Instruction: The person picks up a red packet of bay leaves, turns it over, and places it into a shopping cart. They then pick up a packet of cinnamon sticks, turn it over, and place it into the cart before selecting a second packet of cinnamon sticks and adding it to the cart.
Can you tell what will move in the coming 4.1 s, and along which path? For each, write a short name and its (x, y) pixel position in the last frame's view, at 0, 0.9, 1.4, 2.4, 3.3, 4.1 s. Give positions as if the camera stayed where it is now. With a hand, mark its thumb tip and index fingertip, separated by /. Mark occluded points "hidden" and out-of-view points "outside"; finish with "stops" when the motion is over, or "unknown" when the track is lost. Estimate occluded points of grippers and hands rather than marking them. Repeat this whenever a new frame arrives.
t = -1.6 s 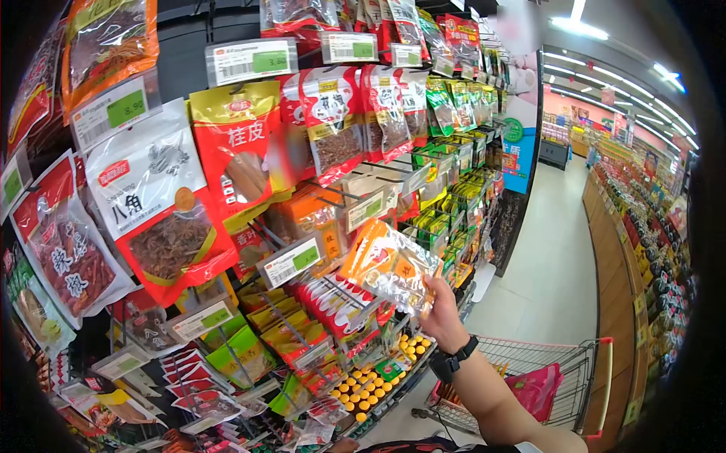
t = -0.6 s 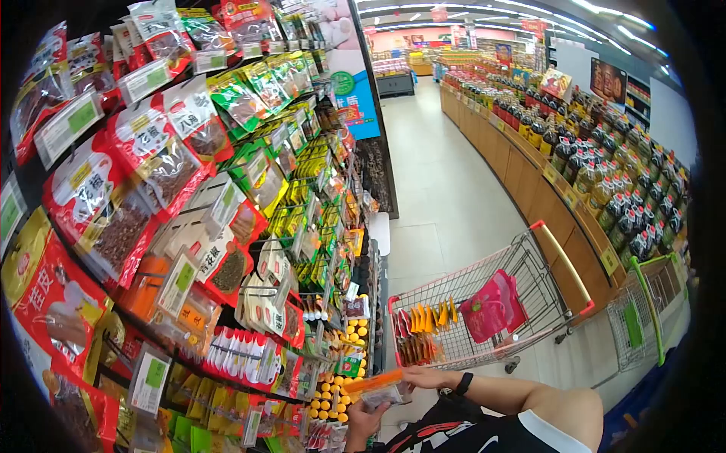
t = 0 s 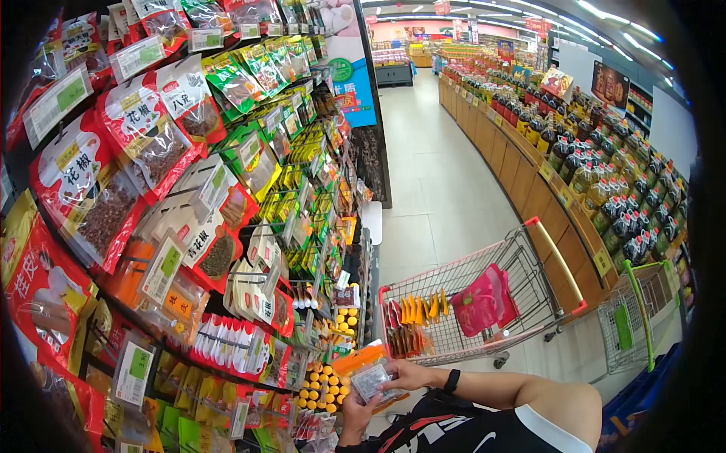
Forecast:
orange and clear cinnamon stick packet: (370, 378) (356, 390) (347, 394) (382, 399) (437, 321) (431, 335)
left hand: (380, 394)/(375, 384) (366, 406)/(362, 397) (355, 412)/(351, 402) (379, 410)/(373, 405) (400, 353)/(394, 346) (427, 344)/(424, 344)
right hand: (380, 388)/(378, 382) (365, 398)/(359, 394) (357, 406)/(348, 399) (386, 386)/(384, 381) (451, 315)/(449, 315) (437, 331)/(437, 322)

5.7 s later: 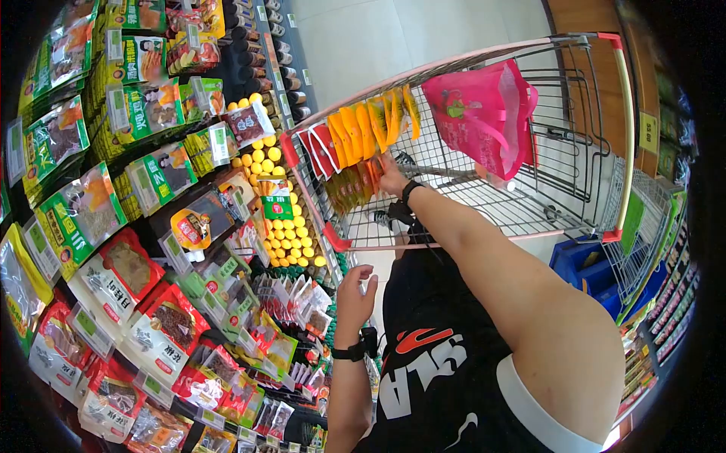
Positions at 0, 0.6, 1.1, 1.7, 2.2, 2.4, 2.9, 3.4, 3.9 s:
orange and clear cinnamon stick packet: (157, 431) (157, 431) (157, 431) (157, 431) (157, 431) (157, 431) (157, 431) (151, 438) (164, 448)
left hand: (375, 277)/(370, 270) (374, 283)/(367, 275) (372, 286)/(366, 277) (376, 291)/(370, 282) (360, 316)/(353, 308) (354, 328)/(348, 320) (343, 348)/(336, 339) (333, 356)/(326, 347) (333, 354)/(325, 344)
right hand: (376, 172)/(374, 150) (379, 181)/(369, 154) (378, 180)/(380, 152) (392, 172)/(396, 171) (400, 202)/(403, 203) (385, 210)/(387, 213) outside (178, 447)/(172, 434) outside/(176, 452)

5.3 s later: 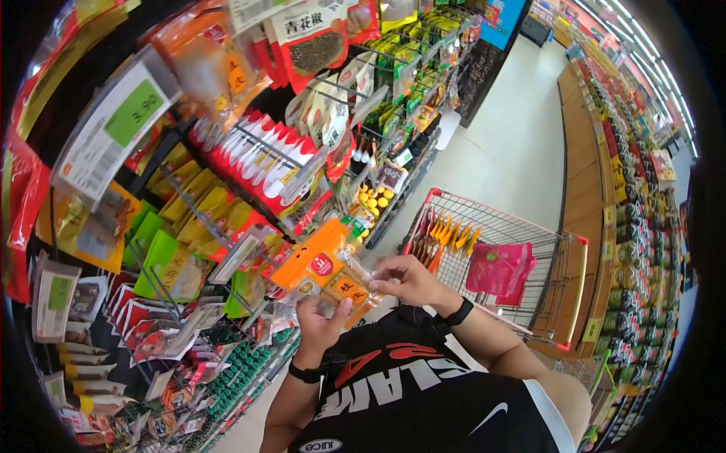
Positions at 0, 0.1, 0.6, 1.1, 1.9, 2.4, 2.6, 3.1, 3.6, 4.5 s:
orange and clear cinnamon stick packet: (327, 273) (333, 271) (373, 273) (458, 252) (455, 260) (445, 263) stops
left hand: (348, 299)/(344, 292) (350, 297)/(346, 292) (375, 286)/(368, 283) (434, 267)/(445, 245) (442, 274)/(441, 280) (444, 270)/(437, 270) (441, 272)/(433, 273) (435, 269)/(428, 271) (442, 253)/(442, 257) outside
right hand: (372, 288)/(369, 282) (373, 291)/(373, 285) (388, 286)/(392, 274) (477, 246)/(453, 236) (458, 259)/(456, 253) (444, 260)/(444, 253) (442, 260)/(444, 255) (439, 262)/(438, 254) (450, 261)/(449, 263) (446, 231)/(443, 232)

